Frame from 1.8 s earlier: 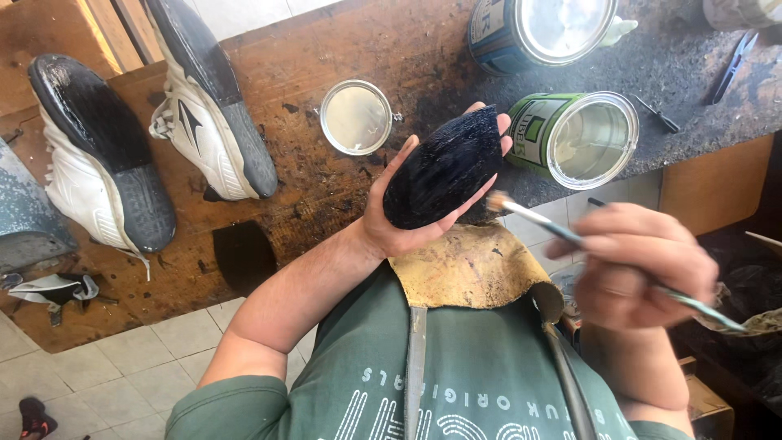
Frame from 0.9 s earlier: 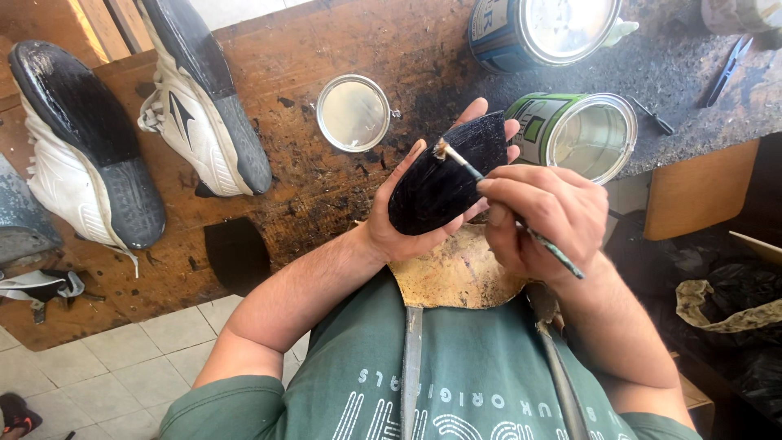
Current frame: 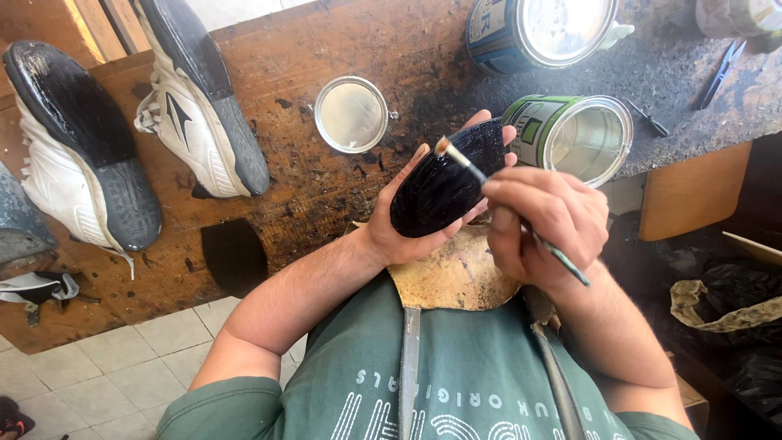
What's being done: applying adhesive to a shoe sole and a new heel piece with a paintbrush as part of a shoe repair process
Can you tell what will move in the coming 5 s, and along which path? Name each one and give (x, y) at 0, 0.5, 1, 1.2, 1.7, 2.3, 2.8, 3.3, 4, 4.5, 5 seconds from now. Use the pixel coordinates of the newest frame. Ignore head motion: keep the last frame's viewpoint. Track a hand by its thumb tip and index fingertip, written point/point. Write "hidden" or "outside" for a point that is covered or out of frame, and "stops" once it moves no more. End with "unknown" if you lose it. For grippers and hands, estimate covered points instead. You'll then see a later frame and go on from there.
thin dark-handled paintbrush: (513, 214) (494, 244) (490, 247) (526, 208) (526, 225) (685, 201) (654, 162) (653, 159) (738, 274) (584, 194) (599, 197)
black rubber sole piece: (447, 178) (449, 176) (451, 177) (448, 177) (449, 177) (431, 171) (429, 172) (433, 170) (439, 169) (449, 176) (451, 179)
left hand: (424, 147)/(482, 116) (427, 148)/(485, 117) (427, 146)/(487, 118) (425, 147)/(484, 118) (423, 146)/(485, 117) (405, 143)/(466, 119) (398, 150)/(458, 112) (401, 147)/(464, 112) (407, 142)/(475, 108) (416, 157)/(484, 110) (415, 160)/(484, 111)
right hand: (500, 207)/(488, 190) (484, 232)/(465, 222) (486, 232)/(467, 222) (518, 198)/(501, 190) (513, 215)/(497, 202) (683, 185)/(650, 180) (647, 145)/(633, 152) (655, 139)/(632, 153) (772, 281)/(726, 280) (584, 183)/(549, 174) (598, 185)/(559, 176)

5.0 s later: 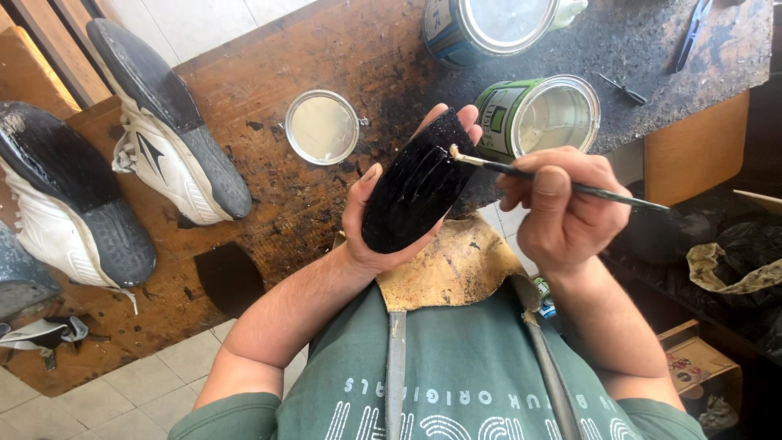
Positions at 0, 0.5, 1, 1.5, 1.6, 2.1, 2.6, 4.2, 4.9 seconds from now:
thin dark-handled paintbrush: (557, 181) (547, 174) (534, 179) (535, 179) (503, 197) (490, 199) (464, 226) (606, 129) outside
black rubber sole piece: (418, 181) (419, 181) (420, 181) (423, 182) (425, 181) (427, 181) (424, 181) (402, 173) (404, 175)
left hand: (377, 168)/(442, 109) (375, 167)/(441, 108) (379, 166)/(444, 112) (381, 165)/(448, 111) (382, 163)/(450, 111) (387, 161)/(453, 115) (384, 162)/(451, 139) (360, 157)/(422, 103) (360, 156)/(427, 106)
right hand: (551, 170)/(518, 165) (537, 163)/(511, 161) (514, 170)/(489, 171) (524, 169)/(497, 169) (487, 189)/(467, 189) (478, 192)/(460, 191) (454, 221)/(437, 217) (599, 111)/(584, 128) outside

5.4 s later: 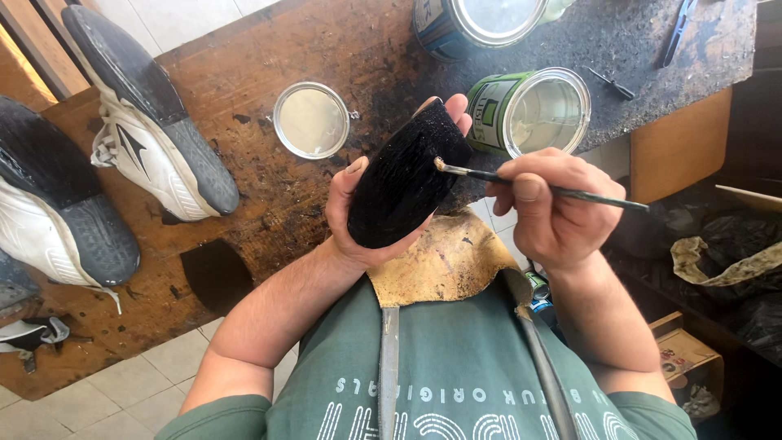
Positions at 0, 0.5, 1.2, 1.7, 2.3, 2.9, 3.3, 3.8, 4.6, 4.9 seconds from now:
thin dark-handled paintbrush: (540, 186) (540, 182) (522, 201) (532, 191) (509, 201) (466, 231) (474, 220) (530, 185) (550, 188) (486, 222)
black rubber sole piece: (407, 175) (415, 178) (413, 174) (412, 172) (412, 173) (420, 173) (420, 177) (419, 178) stops
left hand: (363, 160)/(440, 104) (372, 159)/(448, 108) (369, 155)/(446, 108) (370, 152)/(447, 109) (370, 152)/(448, 109) (378, 162)/(429, 144) (387, 152)/(451, 115) (382, 155)/(449, 111) stops
right hand: (529, 173)/(503, 172) (532, 170)/(506, 170) (509, 188)/(484, 193) (518, 180)/(496, 182) (495, 192)/(474, 193) (447, 227)/(435, 228) (461, 212)/(445, 210) (516, 175)/(495, 174) (539, 179)/(513, 175) (483, 209)/(462, 216)

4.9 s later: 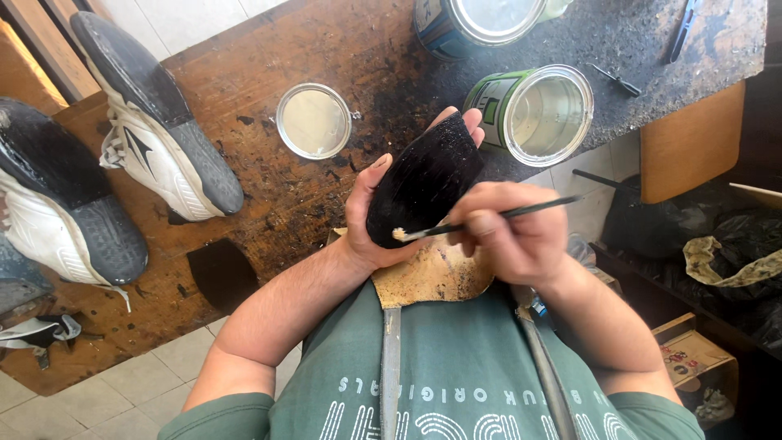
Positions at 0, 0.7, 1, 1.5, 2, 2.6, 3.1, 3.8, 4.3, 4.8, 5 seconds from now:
thin dark-handled paintbrush: (486, 219) (575, 237) (356, 152) (343, 120) (430, 190) (461, 221) (467, 236) (486, 278) (600, 228) (618, 239) (631, 247)
black rubber sole piece: (423, 181) (330, 224) (298, 265) (289, 268) (293, 78) (279, 72) stops
black rubber sole piece: (222, 275) (222, 275) (222, 275) (222, 275) (222, 275) (222, 275) (218, 271) (330, 314) (501, 256) (507, 286) (509, 298)
round metal can lid: (314, 121) (314, 121) (314, 121) (344, 147) (419, 200) stops
left hand: (383, 155)/(450, 113) (262, 225)/(331, 187) (213, 298)/(275, 255) (215, 326)/(268, 258) (216, 129)/(276, 64) (233, 242)/(215, 210) (263, 290)/(186, 302) (411, 358)/(310, 335) (528, 333)/(486, 291) (481, 374)/(548, 324) (519, 375)/(585, 311)
right hand: (483, 205)/(463, 213) (583, 242)/(548, 226) (355, 212)/(338, 157) (342, 189)/(328, 131) (423, 235)/(417, 193) (451, 258)/(451, 229) (457, 262)/(456, 251) (495, 315)/(471, 286) (581, 275)/(585, 244) (593, 294)/(604, 268) (578, 300)/(605, 283)

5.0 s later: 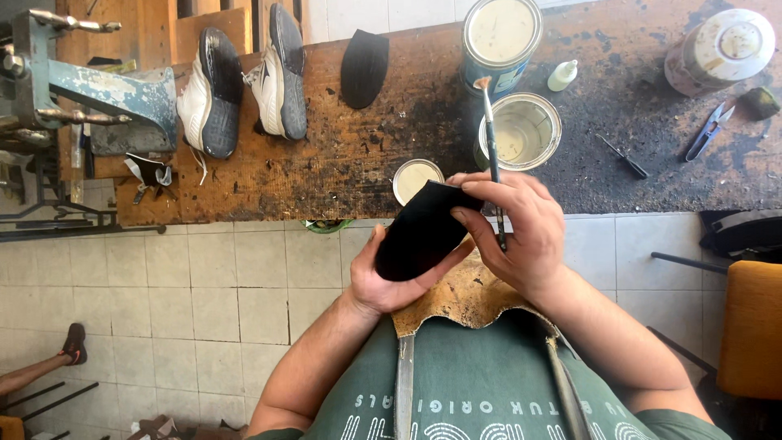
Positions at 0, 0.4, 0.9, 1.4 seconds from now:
thin dark-handled paintbrush: (494, 165) (616, 232) (620, 210) (571, 187)
black rubber sole piece: (425, 231) (400, 220) (389, 175) (380, 131)
left hand: (375, 216)/(439, 191) (356, 215)/(419, 183) (343, 147)/(405, 127) (329, 90)/(398, 89)
right hand: (453, 209)/(466, 184) (635, 253)/(604, 221) (647, 214)/(627, 206) (597, 184)/(591, 184)

